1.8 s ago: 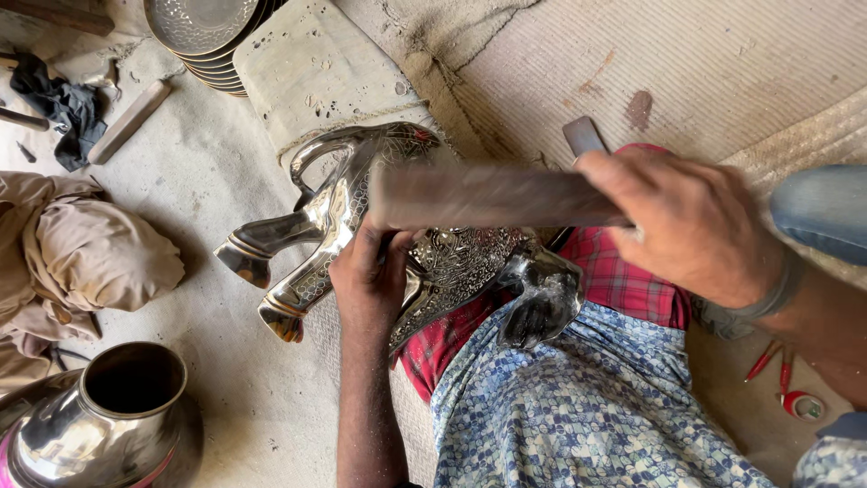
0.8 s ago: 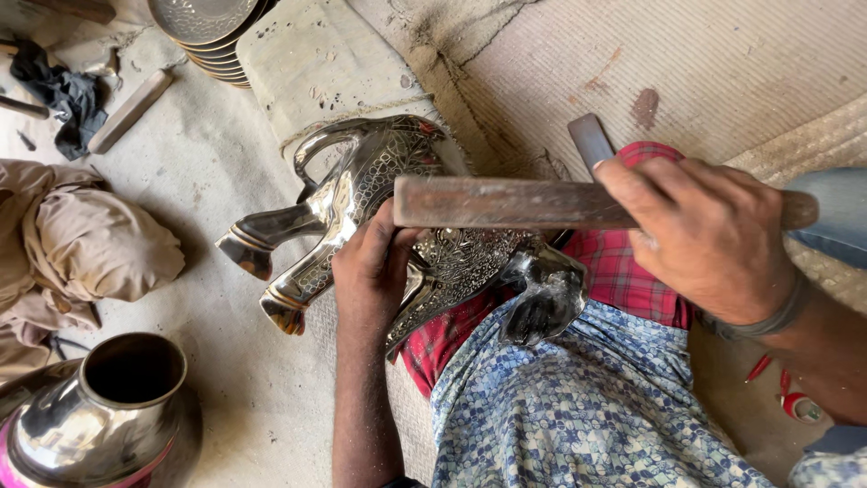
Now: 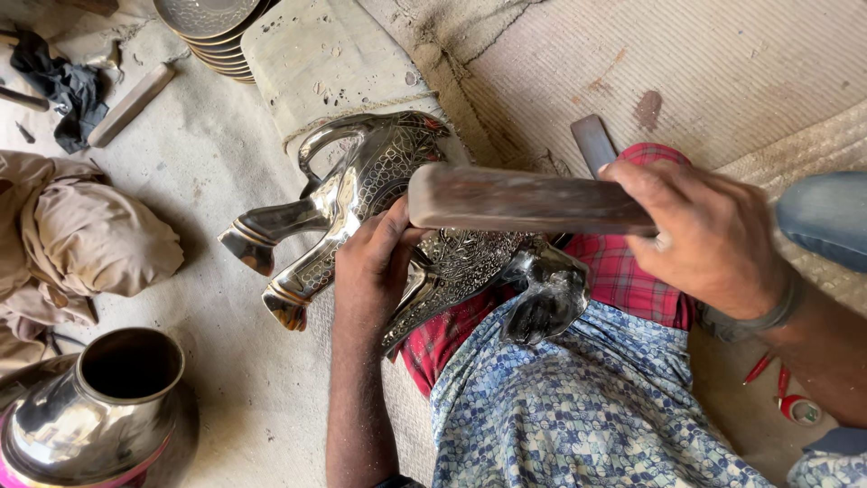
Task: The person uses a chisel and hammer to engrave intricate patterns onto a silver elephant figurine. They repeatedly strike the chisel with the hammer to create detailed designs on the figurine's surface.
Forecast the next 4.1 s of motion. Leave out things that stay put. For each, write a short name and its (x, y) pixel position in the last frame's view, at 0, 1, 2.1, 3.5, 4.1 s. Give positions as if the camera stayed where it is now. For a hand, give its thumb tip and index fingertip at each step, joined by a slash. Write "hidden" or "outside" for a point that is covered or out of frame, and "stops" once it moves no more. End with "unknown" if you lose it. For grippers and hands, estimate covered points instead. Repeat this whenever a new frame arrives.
wooden bar mallet: (542, 202) (556, 195) (672, 125) (549, 171) (588, 144)
orange-handled chisel: hidden (433, 219) (435, 205) (440, 198) (442, 195)
left hand: (424, 230)/(417, 194) (428, 239)/(431, 206) (438, 232)/(439, 185) (442, 222)/(443, 180) (440, 225)/(443, 186)
right hand: (623, 220)/(615, 166) (607, 223)/(618, 178) (614, 216)/(632, 172) (594, 228)/(599, 177) (593, 216)/(604, 176)

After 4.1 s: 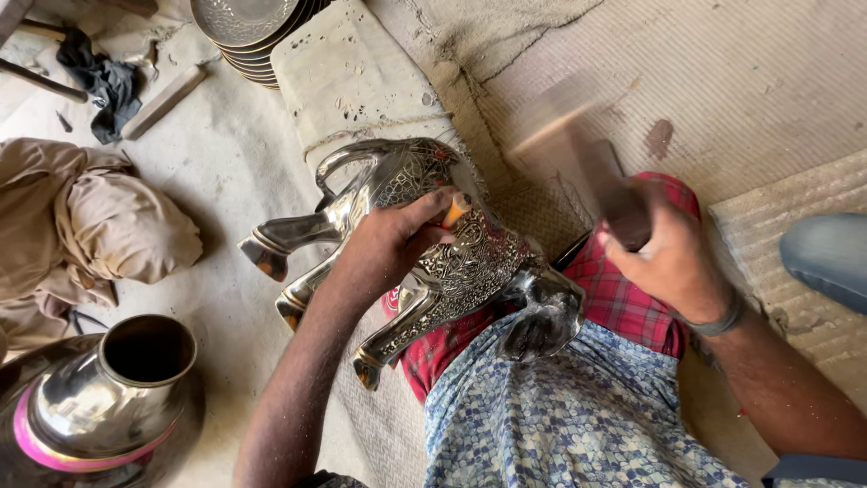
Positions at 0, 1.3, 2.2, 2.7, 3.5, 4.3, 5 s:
wooden bar mallet: (596, 169) (514, 178) (523, 169) (539, 155) (536, 188) (575, 111) (496, 204)
left hand: (450, 241)/(454, 205) (452, 223)/(447, 177) (454, 227)/(456, 179) (457, 228)/(463, 181) (451, 226)/(442, 181) (446, 230)/(437, 189) (447, 237)/(445, 192)
right hand: (599, 238)/(610, 201) (589, 226)/(589, 151) (582, 237)/(595, 158) (580, 243)/(581, 172) (582, 258)/(577, 187) (578, 229)/(589, 156) (585, 254)/(592, 192)

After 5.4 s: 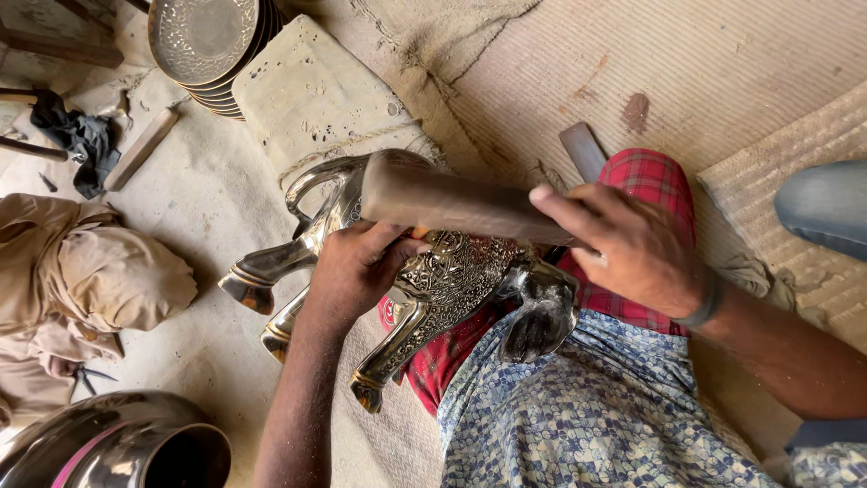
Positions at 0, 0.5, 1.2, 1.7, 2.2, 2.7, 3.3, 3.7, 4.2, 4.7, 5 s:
wooden bar mallet: (474, 206) (507, 182) (525, 199) (634, 117) (532, 181) (570, 188) (549, 181) (558, 173) (547, 187) (536, 207) (568, 177)
orange-handled chisel: (419, 233) (426, 229) (393, 196) (428, 202) (432, 211) (433, 212) (436, 205) (437, 207) (441, 209) stops
left hand: (427, 250)/(419, 203) (429, 251)/(429, 208) (419, 217)/(392, 177) (441, 226)/(419, 183) (441, 229)/(429, 183) (441, 227)/(431, 177) (442, 230)/(437, 181) (440, 232)/(437, 183) (440, 234)/(444, 186) (440, 237)/(450, 191) (438, 240)/(449, 192)
right hand: (564, 242)/(559, 179) (566, 250)/(563, 184) (564, 260)/(560, 189) (575, 214)/(579, 191) (600, 205)/(584, 156) (613, 212)/(603, 152) (609, 230)/(602, 165) (598, 243)/(595, 171) (594, 239)/(595, 177) (589, 247)/(592, 193) (592, 247)/(596, 191)

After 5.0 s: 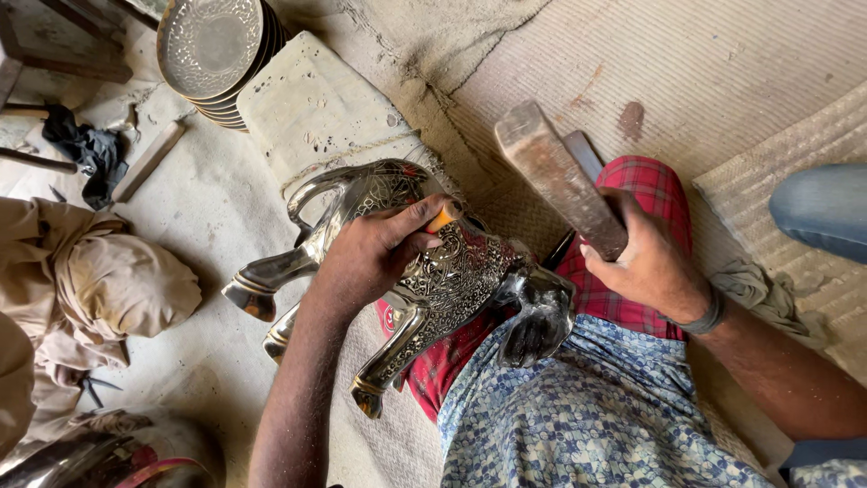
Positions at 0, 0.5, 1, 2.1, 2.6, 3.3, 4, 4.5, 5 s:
wooden bar mallet: (564, 183) (514, 214) (452, 211) (435, 279) (545, 186) (527, 206) (519, 213) (487, 226) (533, 213)
orange-handled chisel: (439, 221) (383, 239) (385, 271) (379, 256) (377, 270) hidden hidden (333, 315) (307, 289)
left hand: (438, 246)/(448, 198) (405, 243)/(374, 221) (403, 256)/(377, 246) (400, 257)/(379, 251) (397, 265)/(363, 259) (393, 270)/(367, 272) (399, 281)/(396, 280) (365, 295)/(330, 299) (346, 288)/(285, 279)
right hand: (588, 252)/(591, 196) (569, 262)/(564, 206) (566, 211)/(532, 159) (543, 215)/(503, 188) (573, 192)/(522, 151) (512, 205)/(445, 175) (517, 197)/(442, 187) (558, 205)/(518, 174) (565, 263)/(571, 211)

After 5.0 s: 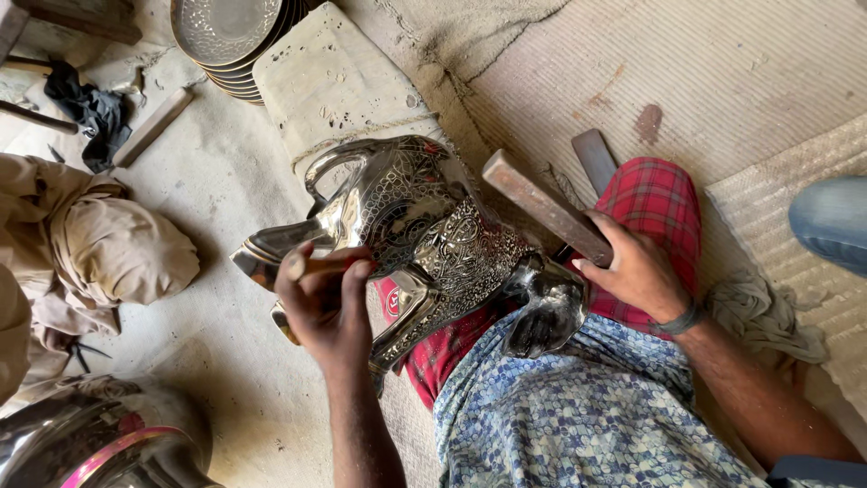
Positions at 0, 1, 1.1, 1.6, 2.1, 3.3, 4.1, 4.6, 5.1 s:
wooden bar mallet: (549, 210) (609, 173) (589, 174) (619, 145) (535, 189) (546, 182) (553, 160) (539, 192) (582, 159)
orange-handled chisel: (322, 266) (488, 174) (499, 181) (498, 190) (494, 195) (474, 192) (463, 200) stops
left hand: (361, 269)/(302, 254) (481, 202)/(492, 157) (492, 199)/(512, 159) (486, 209)/(507, 178) (481, 212)/(499, 193) (460, 215)/(471, 184) (457, 220)/(462, 189) (455, 227)/(457, 210) (459, 230)/(459, 198)
right hand: (576, 263)/(588, 211) (591, 246)/(609, 218) (593, 231)/(609, 200) (572, 210)/(588, 186) (567, 227)/(581, 195) (582, 233)/(582, 191) (584, 227)/(586, 190) (589, 229)/(589, 189) (596, 224)/(604, 186)

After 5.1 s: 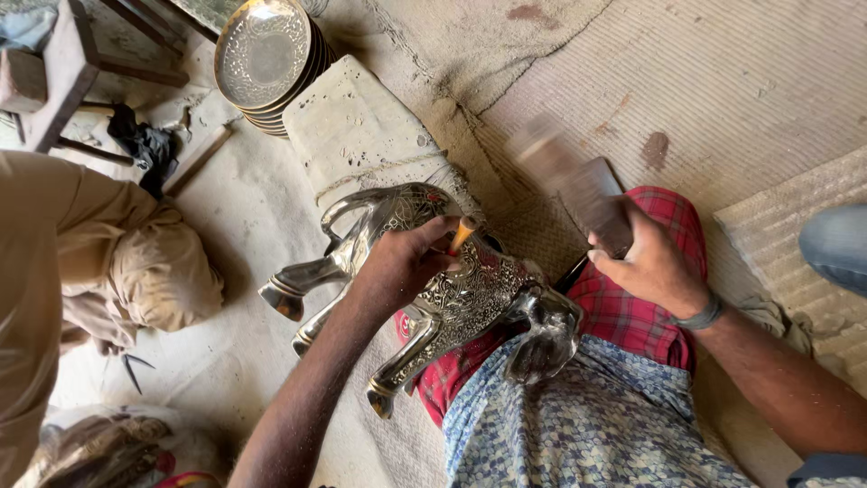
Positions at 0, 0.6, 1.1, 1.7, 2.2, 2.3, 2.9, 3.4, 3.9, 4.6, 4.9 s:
wooden bar mallet: (576, 190) (585, 210) (571, 240) (658, 228) (584, 264) (676, 243) (649, 250) (707, 268) (651, 204) (643, 183) (532, 212)
orange-handled chisel: (461, 236) (468, 245) (478, 253) (474, 265) (473, 276) (471, 277) (479, 287) (476, 289) (421, 224) (467, 231) (471, 237)
left hand: (457, 260)/(456, 230) (465, 266)/(473, 229) (465, 274)/(484, 244) (464, 284)/(488, 251) (464, 290)/(491, 268) (461, 292)/(491, 266) (465, 302)/(498, 276) (463, 302)/(498, 283) (424, 249)/(427, 219) (458, 250)/(480, 214) (456, 257)/(472, 228)
right hand: (591, 252)/(597, 217) (592, 270)/(598, 235) (603, 275)/(609, 246) (608, 286)/(623, 250) (610, 287)/(626, 256) (611, 281)/(627, 262) (619, 273)/(632, 254) (614, 270)/(632, 248) (605, 272)/(627, 245) (576, 261)/(599, 240) (568, 271)/(580, 231)

